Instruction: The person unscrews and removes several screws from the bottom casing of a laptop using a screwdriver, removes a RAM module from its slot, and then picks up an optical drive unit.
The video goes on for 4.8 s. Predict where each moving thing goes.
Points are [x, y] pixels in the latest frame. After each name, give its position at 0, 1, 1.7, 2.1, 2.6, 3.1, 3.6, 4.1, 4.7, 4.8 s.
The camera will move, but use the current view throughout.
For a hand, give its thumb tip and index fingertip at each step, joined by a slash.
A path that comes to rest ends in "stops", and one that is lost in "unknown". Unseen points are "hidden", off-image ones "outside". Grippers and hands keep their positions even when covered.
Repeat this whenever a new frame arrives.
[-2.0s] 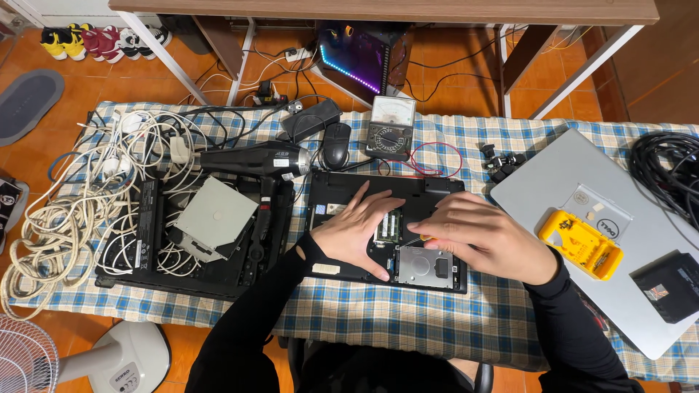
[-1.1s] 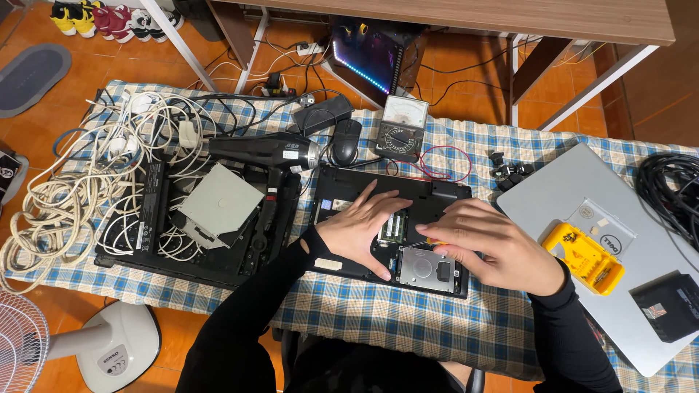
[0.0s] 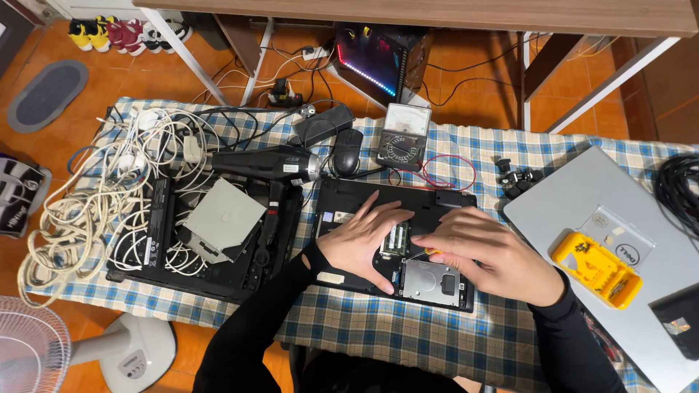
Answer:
right hand: [434, 265]/[417, 239] [433, 266]/[413, 244] [429, 268]/[411, 245] [427, 272]/[412, 253] [428, 269]/[413, 246] [428, 270]/[414, 246] [428, 272]/[412, 247] [431, 270]/[412, 245] stops

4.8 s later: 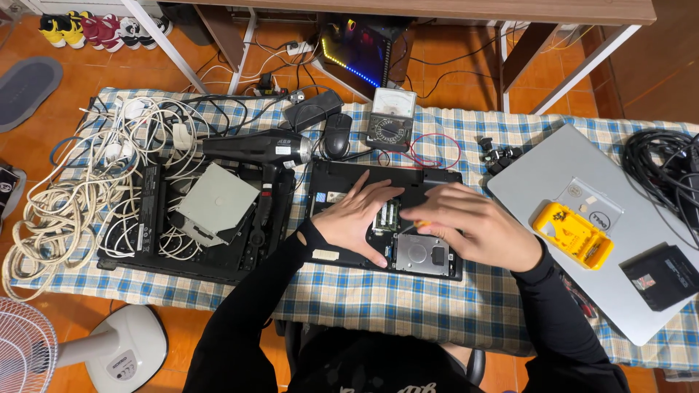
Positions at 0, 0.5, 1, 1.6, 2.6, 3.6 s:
yellow and red handled screwdriver: [419, 225] [471, 214] [637, 212] [638, 221] [630, 233] [621, 243]
left hand: [382, 270]/[395, 189] [371, 291]/[350, 228] [371, 343]/[367, 286] [354, 344]/[358, 292] [350, 337]/[357, 294] [361, 337]/[370, 289]
right hand: [423, 234]/[407, 213] [481, 222]/[492, 194] [661, 214]/[661, 212] [678, 239]/[656, 238] [660, 252]/[640, 251] [661, 255]/[645, 253]

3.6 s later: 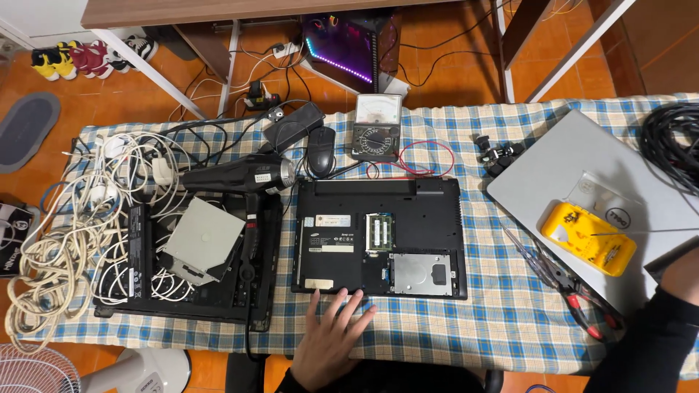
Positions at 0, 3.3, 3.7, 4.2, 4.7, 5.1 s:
yellow and red handled screwdriver: [655, 230] hidden [697, 245] [693, 246] outside outside
left hand: [370, 357]/[372, 311] [365, 349]/[383, 310] [372, 347]/[371, 314] [366, 344]/[362, 316] [341, 341]/[352, 325] [348, 342]/[354, 323]

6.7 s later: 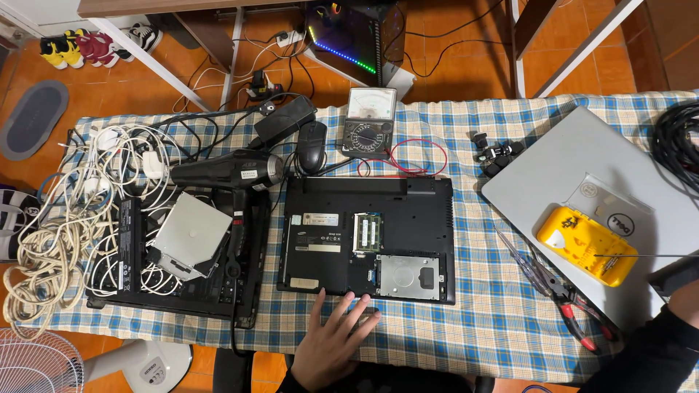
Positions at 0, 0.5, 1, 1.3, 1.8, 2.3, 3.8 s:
yellow and red handled screwdriver: [655, 255] [657, 250] [657, 251] [657, 251] [664, 254] [691, 260] hidden

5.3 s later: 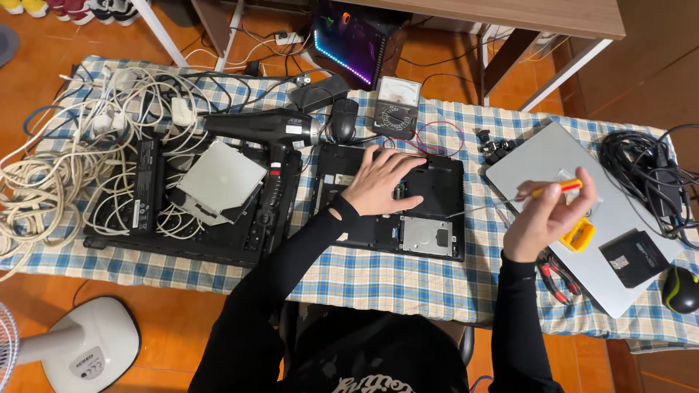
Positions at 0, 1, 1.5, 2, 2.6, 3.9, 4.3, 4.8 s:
yellow and red handled screwdriver: [522, 198] [493, 187] stops
left hand: [419, 200]/[422, 158] [416, 198]/[417, 162] [414, 211]/[419, 163] [414, 215]/[421, 162] [415, 216]/[422, 162] [412, 220]/[424, 164] stops
right hand: [556, 184]/[572, 172] [517, 173]/[530, 159] stops

